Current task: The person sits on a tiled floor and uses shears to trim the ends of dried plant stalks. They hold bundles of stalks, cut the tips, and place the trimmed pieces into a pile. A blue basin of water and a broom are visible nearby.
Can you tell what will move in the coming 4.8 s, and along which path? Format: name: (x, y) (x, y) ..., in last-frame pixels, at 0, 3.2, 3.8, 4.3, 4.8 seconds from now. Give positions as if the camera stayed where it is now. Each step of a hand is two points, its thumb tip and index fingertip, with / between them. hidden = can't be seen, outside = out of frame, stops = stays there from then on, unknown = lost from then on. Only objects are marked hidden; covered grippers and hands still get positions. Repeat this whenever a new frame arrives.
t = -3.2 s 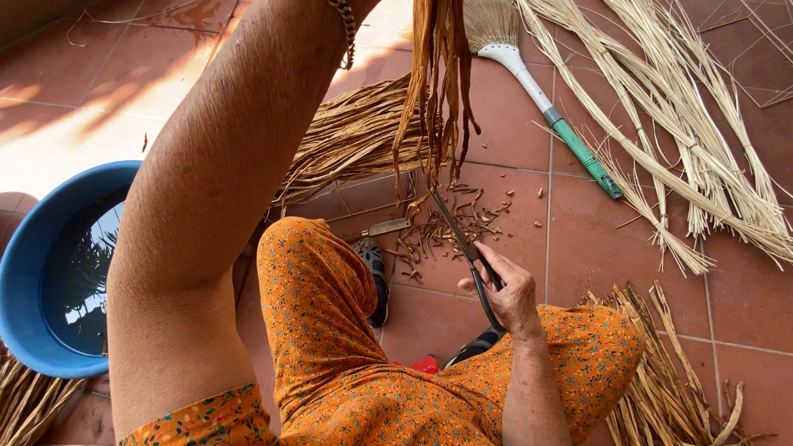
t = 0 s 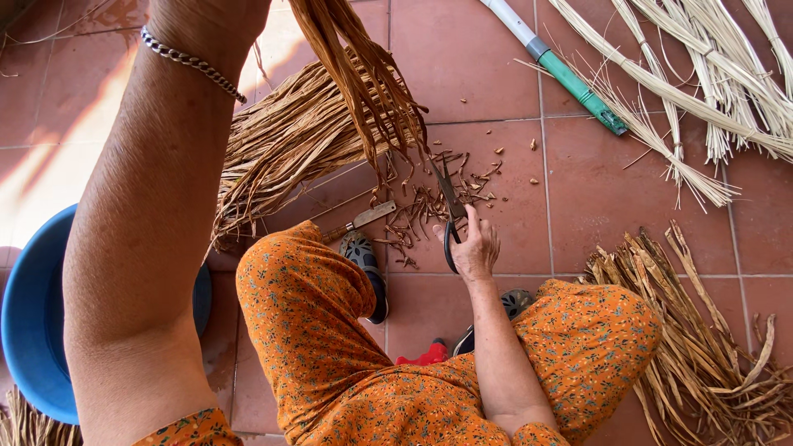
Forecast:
black metal shears: (452, 211) (433, 227) (440, 225) (442, 232) (423, 246)
right hand: (435, 230)/(467, 205) (464, 224)/(416, 235) (471, 230)/(420, 233) (465, 233)/(425, 244) (462, 240)/(404, 254)

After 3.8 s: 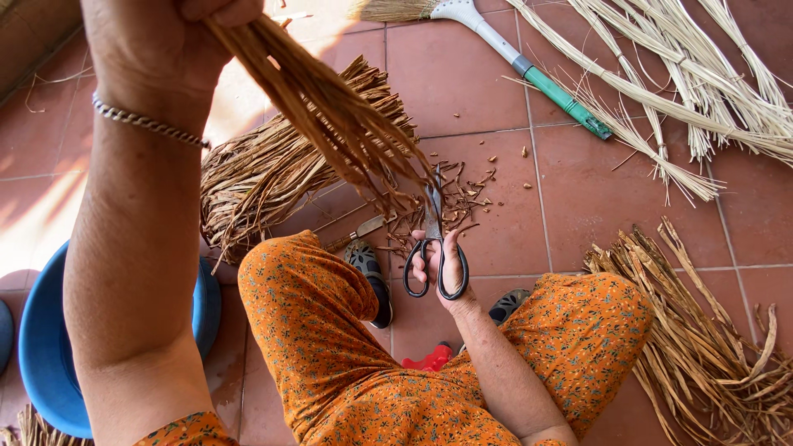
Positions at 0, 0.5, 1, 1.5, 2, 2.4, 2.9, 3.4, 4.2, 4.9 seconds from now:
black metal shears: (434, 230) (438, 238) (420, 250) (435, 235) (453, 254) (455, 267) (456, 273) stops
bundle of dried brown stalks: hidden (261, 101) (261, 105) (249, 121) (252, 109) (317, 123) (469, 148) outside (702, 387) (710, 371)
right hand: (461, 230)/(413, 236) (457, 235)/(420, 248) (453, 240)/(398, 257) (460, 232)/(417, 241) (442, 258)/(458, 259) (442, 272)/(452, 275) (431, 168)/(445, 149) outside (628, 354)/(653, 328) (610, 337)/(628, 313)

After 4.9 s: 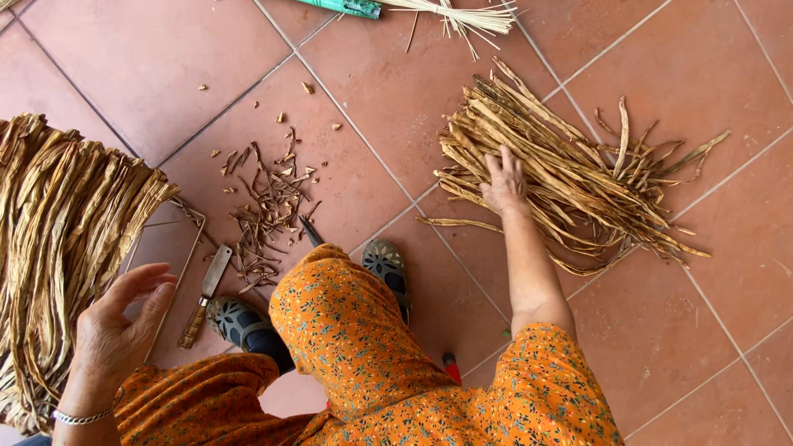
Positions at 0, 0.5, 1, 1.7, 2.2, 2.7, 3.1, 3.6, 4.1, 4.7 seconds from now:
bundle of dried brown stalks: hidden hidden hidden hidden (40, 277) (122, 296) (219, 254) (198, 299) (124, 336) (152, 326)
left hand: (166, 293)/(162, 269) (171, 289)/(168, 267) outside (89, 263)/(16, 251) (39, 267)/(23, 264) (163, 252)/(140, 246) (247, 282)/(208, 234) (187, 285)/(213, 264) (107, 327)/(131, 293) (158, 304)/(178, 306)
right hand: (481, 190)/(483, 158) (476, 191)/(493, 163) (430, 141)/(434, 124) (207, 267)/(202, 247) (202, 254)/(193, 234) (119, 223)/(122, 221) (188, 219)/(191, 216) (219, 317)/(207, 302) (328, 241)/(334, 225) (324, 244)/(336, 226)

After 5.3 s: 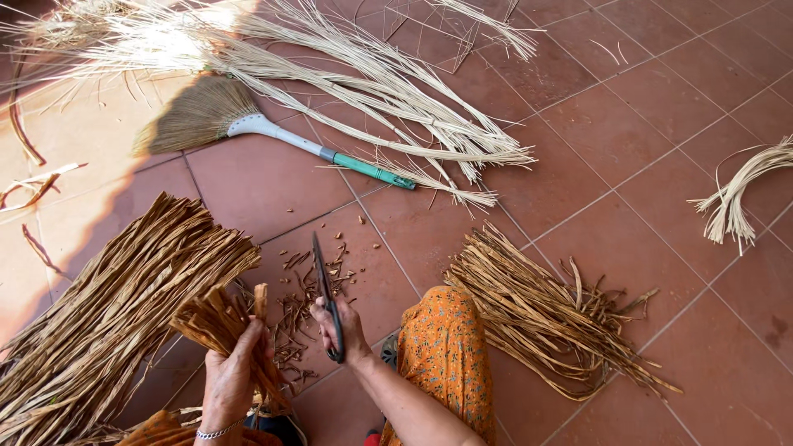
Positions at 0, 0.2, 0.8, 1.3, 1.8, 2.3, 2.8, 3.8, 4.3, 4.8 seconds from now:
black metal shears: (328, 301) (335, 302) (312, 326) (324, 313) (326, 300) (345, 285) (307, 327) (306, 322) stops
bundle of dried brown stalks: (242, 347) (248, 338) (258, 327) (268, 327) (285, 334) (290, 342) (257, 333) (266, 332) (251, 335) (261, 334)
left hand: (256, 324)/(262, 321) (268, 321)/(273, 322) (279, 308)/(282, 307) (282, 310)/(292, 313) (301, 333)/(312, 323) (314, 333)/(318, 329) (278, 314)/(280, 317) (273, 312)/(291, 330) (269, 312)/(275, 318) (273, 311)/(284, 322)
right hand: (315, 309)/(317, 308) (331, 305)/(318, 303) (318, 325)/(308, 314) (328, 314)/(317, 316) (309, 320)/(317, 292) (326, 305)/(335, 275) (316, 326)/(310, 309) (312, 330)/(299, 321) (311, 329)/(300, 320) (306, 329)/(312, 303)

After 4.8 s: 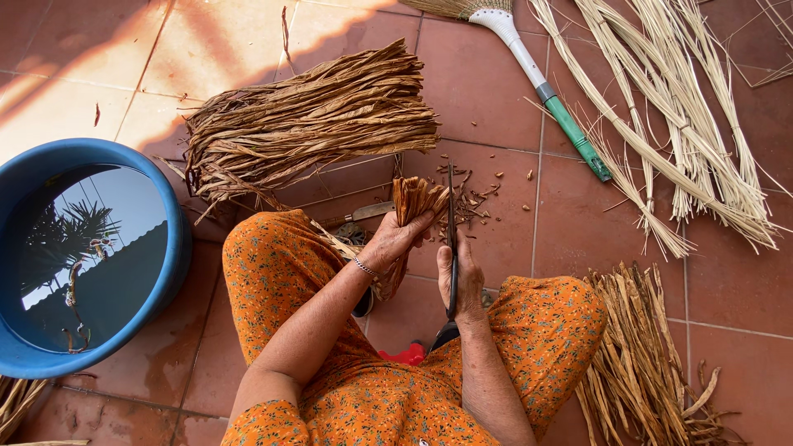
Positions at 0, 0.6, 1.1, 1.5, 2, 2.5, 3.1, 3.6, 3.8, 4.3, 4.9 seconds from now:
black metal shears: (452, 240) (446, 244) (445, 245) (443, 246) (468, 243) (487, 237) (469, 241) (459, 244) (461, 244) (481, 236) (488, 236)
bundle of dried brown stalks: (409, 224) (408, 223) (410, 223) (405, 221) (419, 230) (427, 244) (407, 229) (399, 221) (401, 221) (421, 240) (417, 238)
left hand: (431, 213)/(430, 228) (429, 213)/(429, 228) (424, 207)/(422, 231) (421, 207)/(421, 231) (432, 234)/(429, 240) (441, 261)/(442, 212) (430, 226)/(431, 226) (419, 217)/(418, 223) (420, 219)/(420, 226) (437, 241)/(431, 218) (441, 240)/(440, 236)
right hand: (446, 248)/(457, 229) (447, 252)/(434, 246) (439, 251)/(447, 231) (437, 252)/(438, 244) (442, 251)/(452, 234) (453, 239)/(475, 221) (461, 243)/(459, 228) (450, 249)/(452, 236) (455, 248)/(450, 241) (446, 241)/(469, 223) (460, 239)/(471, 225)

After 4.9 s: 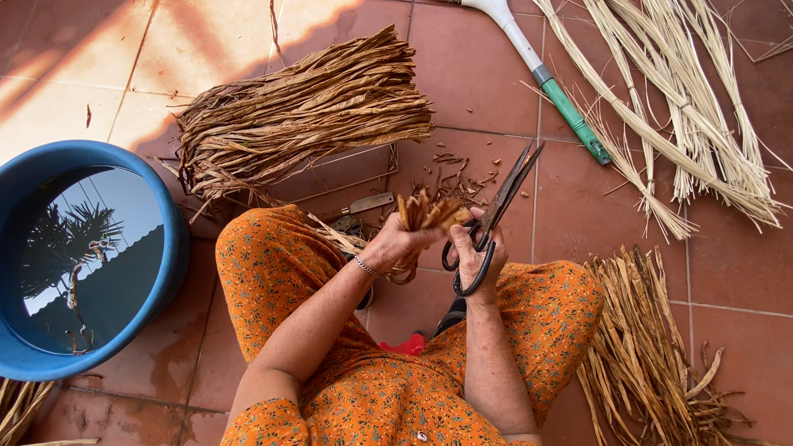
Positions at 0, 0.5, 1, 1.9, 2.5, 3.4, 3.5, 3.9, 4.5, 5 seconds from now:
black metal shears: (487, 224) (444, 233) (443, 233) (444, 233) (466, 233) (447, 234) (440, 235) (442, 231) (436, 246) (435, 257)
bundle of dried brown stalks: (415, 229) (396, 211) (398, 211) (398, 212) (411, 225) (403, 211) (399, 209) (397, 208) (344, 131) (361, 92)
left hand: (440, 231)/(438, 226) (419, 200)/(418, 200) (422, 203)/(421, 204) (420, 203)/(421, 206) (435, 227)/(428, 206) (425, 207)/(424, 207) (422, 204)/(422, 204) (417, 203)/(417, 205) (382, 114)/(374, 107) (404, 80)/(405, 69)
right hand: (458, 229)/(470, 214) (447, 240)/(444, 221) (444, 240)/(438, 223) (445, 237)/(433, 237) (435, 237)/(456, 218) (453, 236)/(440, 224) (446, 238)/(435, 224) (440, 237)/(432, 234) (428, 260)/(443, 243) (408, 238)/(434, 205)

